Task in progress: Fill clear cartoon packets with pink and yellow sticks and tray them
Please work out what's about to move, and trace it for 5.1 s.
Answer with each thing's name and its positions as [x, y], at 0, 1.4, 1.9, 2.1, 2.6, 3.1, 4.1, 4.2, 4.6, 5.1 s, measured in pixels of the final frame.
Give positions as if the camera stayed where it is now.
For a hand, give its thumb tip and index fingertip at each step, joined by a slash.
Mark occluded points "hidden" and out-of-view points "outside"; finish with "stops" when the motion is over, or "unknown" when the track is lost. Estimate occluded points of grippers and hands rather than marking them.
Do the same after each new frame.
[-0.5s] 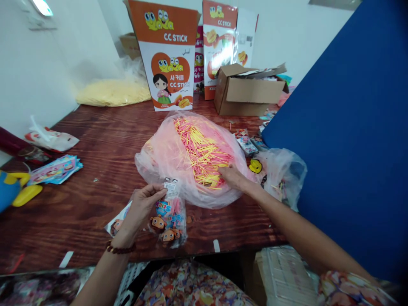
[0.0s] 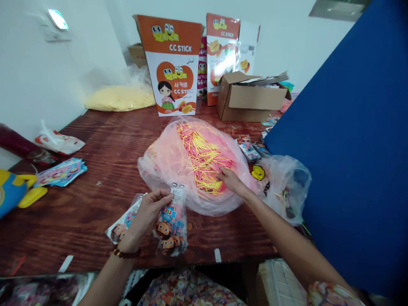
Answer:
clear cartoon packet: [171, 211] [201, 185] [271, 191] [301, 200] [241, 163] [181, 210] [188, 216] [188, 215] [189, 217] [191, 218]
bunch of pink and yellow sticks: hidden hidden hidden hidden hidden [212, 184] [213, 179] [211, 180] [208, 184] [221, 177]
left hand: [174, 197]/[171, 198] [210, 170]/[205, 171] [281, 179]/[271, 177] [318, 192]/[307, 190] [247, 152]/[238, 150] [183, 195]/[178, 194] [194, 196]/[193, 201] [195, 196]/[194, 201] [197, 200]/[192, 210] [198, 200]/[192, 211]

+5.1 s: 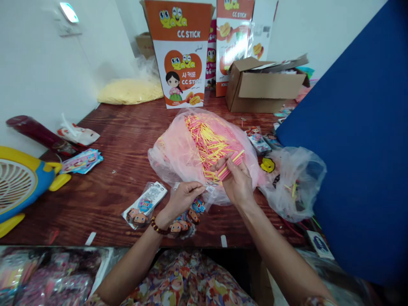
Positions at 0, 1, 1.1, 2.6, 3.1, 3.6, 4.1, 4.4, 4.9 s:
clear cartoon packet: [200, 204] [204, 191] [204, 187] [194, 175] [195, 182] [196, 185] [194, 187] [194, 191] [168, 196]
bunch of pink and yellow sticks: [229, 166] [211, 178] [209, 177] [194, 168] [197, 174] [197, 178] [195, 182] [194, 184] [169, 188]
left hand: [206, 188]/[200, 198] [212, 178]/[212, 179] [211, 176]/[211, 178] [192, 166]/[196, 163] [200, 173]/[199, 178] [203, 182]/[203, 180] [202, 183]/[202, 183] [200, 185]/[199, 186] [175, 191]/[173, 190]
right hand: [228, 159]/[225, 158] [216, 161]/[206, 164] [213, 162]/[204, 163] [201, 167]/[204, 172] [200, 171]/[209, 174] [202, 165]/[199, 162] [198, 171]/[196, 173] [198, 172]/[195, 174] [205, 176]/[202, 175]

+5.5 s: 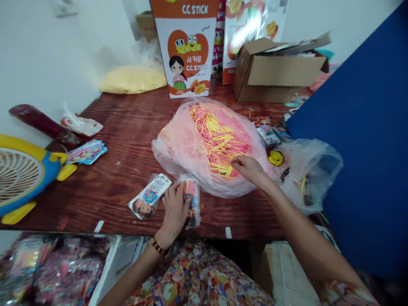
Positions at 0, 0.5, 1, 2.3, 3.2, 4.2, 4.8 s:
clear cartoon packet: [150, 196] [150, 196] [159, 188] [147, 187] [195, 189] [206, 187] [211, 179]
bunch of pink and yellow sticks: hidden hidden hidden [228, 165] [234, 157] [244, 148] [223, 163]
left hand: [190, 195]/[186, 182] [184, 194]/[178, 181] [158, 183]/[152, 177] [146, 173]/[144, 173] [205, 173]/[199, 177] [213, 174]/[212, 180] [217, 169]/[217, 171]
right hand: [233, 164]/[231, 166] [234, 170]/[231, 171] [234, 170]/[232, 171] [225, 164]/[230, 166] [231, 155]/[229, 155] [243, 145]/[241, 141] [221, 157]/[219, 146]

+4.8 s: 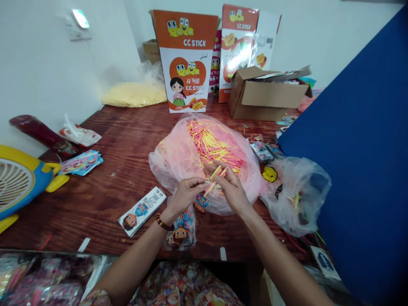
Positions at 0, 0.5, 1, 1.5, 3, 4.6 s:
clear cartoon packet: [204, 196] [205, 190] [201, 191] [178, 198] [154, 213] hidden
stack of filled cartoon packets: [182, 228] [182, 228] [182, 228] [182, 228] [182, 228] [175, 233]
bunch of pink and yellow sticks: [215, 179] [208, 184] [203, 184] [179, 189] [157, 205] hidden
left hand: [210, 185]/[210, 187] [206, 178]/[209, 179] [201, 183]/[203, 180] [182, 193]/[184, 194] [159, 210]/[162, 207] [177, 227]/[172, 210]
right hand: [214, 174]/[212, 163] [215, 181]/[213, 175] [210, 177]/[212, 179] [178, 190]/[183, 188] [156, 194]/[159, 195] unknown

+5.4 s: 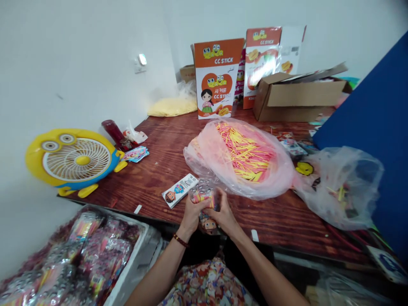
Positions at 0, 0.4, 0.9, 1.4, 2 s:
stack of filled cartoon packets: [207, 206] [213, 203] [215, 206] [215, 204] [194, 197]
left hand: [211, 199]/[204, 189] [220, 199]/[212, 190] [219, 199]/[215, 193] [224, 205]/[219, 195] [184, 196]/[191, 191]
right hand: [204, 207]/[213, 190] [211, 204]/[215, 191] [213, 212]/[216, 187] [215, 212]/[216, 193] [205, 203]/[199, 188]

